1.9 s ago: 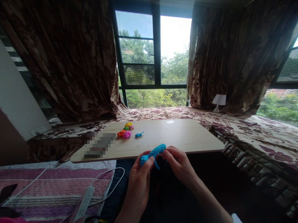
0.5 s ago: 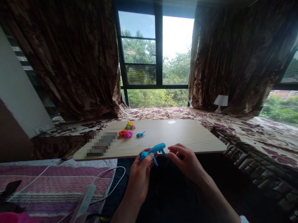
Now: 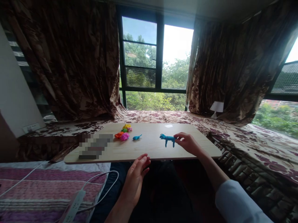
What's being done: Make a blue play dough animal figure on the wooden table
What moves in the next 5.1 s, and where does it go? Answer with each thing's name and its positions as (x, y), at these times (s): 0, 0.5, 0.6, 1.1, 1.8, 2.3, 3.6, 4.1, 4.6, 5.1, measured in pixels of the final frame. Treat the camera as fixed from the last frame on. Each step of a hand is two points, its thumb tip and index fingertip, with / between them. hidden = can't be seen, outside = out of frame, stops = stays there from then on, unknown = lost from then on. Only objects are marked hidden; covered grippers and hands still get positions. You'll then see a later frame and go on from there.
blue play dough animal figure: (169, 139) (173, 139) (173, 139) (174, 139) (159, 146) (155, 150) (153, 149) (171, 140) stops
left hand: (146, 159)/(148, 154) (148, 168)/(150, 164) (148, 168)/(150, 165) (149, 168)/(150, 164) (151, 159)/(149, 152) (150, 160)/(151, 155) (156, 163)/(156, 160) (156, 170)/(157, 165) stops
right hand: (176, 141)/(173, 139) (180, 140)/(177, 139) (180, 141)/(177, 139) (180, 140)/(178, 137) (167, 148)/(163, 144) (165, 152)/(160, 149) (163, 152)/(158, 148) (176, 141)/(173, 139) stops

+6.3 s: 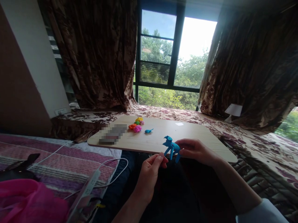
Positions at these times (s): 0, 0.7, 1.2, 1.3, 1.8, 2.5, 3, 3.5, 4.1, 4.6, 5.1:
left hand: (163, 156)/(168, 160) (162, 153)/(166, 161) (163, 155)/(166, 163) (164, 155)/(167, 163) (159, 154)/(168, 161) (164, 156)/(170, 160) (164, 158)/(170, 157) (169, 160)/(169, 150) (169, 161)/(172, 158) (169, 162)/(171, 158) (168, 163)/(172, 162)

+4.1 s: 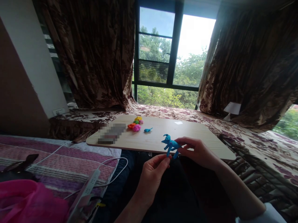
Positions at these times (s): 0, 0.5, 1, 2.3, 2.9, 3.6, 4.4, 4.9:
blue play dough animal figure: (172, 144) (171, 146) (171, 146) (168, 149) (178, 135) (191, 137) (191, 137) (189, 134)
left hand: (168, 159)/(171, 156) (168, 160)/(170, 157) (167, 161)/(171, 160) (170, 159)/(172, 164) (171, 162)/(173, 160) (173, 164)/(175, 163) stops
right hand: (180, 151)/(174, 143) (180, 151)/(174, 145) (180, 153)/(174, 146) (176, 154)/(170, 146) (184, 141)/(180, 135) (196, 139)/(192, 135) (193, 138)/(189, 135) (189, 136)/(185, 133)

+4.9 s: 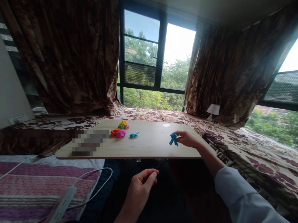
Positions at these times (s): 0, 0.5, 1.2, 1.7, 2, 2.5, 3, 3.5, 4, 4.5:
blue play dough animal figure: (174, 138) (170, 135) (155, 146) (157, 145) (174, 136) stops
left hand: (156, 172)/(159, 169) (153, 166)/(156, 164) (149, 148)/(149, 147) (148, 149)/(148, 147) (144, 159)/(145, 157) (142, 162)/(144, 160) (142, 164)/(144, 161) (129, 144)/(130, 143) (138, 151)/(138, 150) (138, 149)/(139, 148)
right hand: (174, 139)/(170, 137) (174, 137)/(170, 135) (159, 149)/(154, 148) (162, 146)/(159, 145) (175, 137)/(175, 135) (176, 137)/(176, 134) (185, 139)/(183, 136) (192, 141)/(190, 138) (191, 141)/(191, 138) (185, 139)/(183, 133)

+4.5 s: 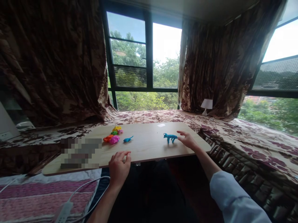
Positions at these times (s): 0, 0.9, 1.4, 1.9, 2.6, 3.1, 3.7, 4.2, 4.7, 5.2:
blue play dough animal figure: (170, 137) (150, 152) (138, 160) (139, 160) (141, 162) (140, 161) (140, 159) (140, 160) (145, 165) (152, 157)
left hand: (130, 154)/(132, 153) (145, 170)/(146, 160) (137, 166)/(132, 159) (139, 167)/(133, 161) (142, 168)/(136, 163) (140, 167)/(136, 162) (137, 166)/(135, 161) (138, 167)/(135, 162) (142, 169)/(141, 161) (144, 169)/(147, 164)
right hand: (178, 138)/(177, 132) (158, 157)/(153, 149) (157, 161)/(157, 151) (150, 166)/(149, 163) (151, 163)/(151, 162) (153, 166)/(152, 161) (150, 166)/(152, 157) (152, 168)/(150, 156) (156, 167)/(152, 155) (161, 159)/(157, 154)

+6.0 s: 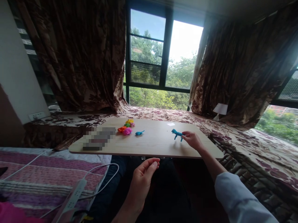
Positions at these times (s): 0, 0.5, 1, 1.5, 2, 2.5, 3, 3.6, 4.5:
small blue play dough lump: (139, 133) (139, 133) (139, 133) (139, 133) (156, 143) (167, 158) (162, 161) (164, 164) (160, 157)
left hand: (158, 162)/(160, 159) (157, 161)/(160, 160) (149, 159)/(152, 156) (135, 131)/(133, 128) (156, 140)/(158, 142) (164, 159)/(165, 153) (165, 161)/(165, 157) (161, 161)/(162, 157) (159, 157)/(158, 157)
right hand: (182, 136)/(181, 134) (183, 137)/(182, 135) (187, 135)/(186, 133) (183, 158)/(180, 155) (177, 155)/(176, 145) (168, 162)/(165, 153) (166, 169)/(162, 160) (168, 163)/(167, 161) (163, 157)/(161, 157)

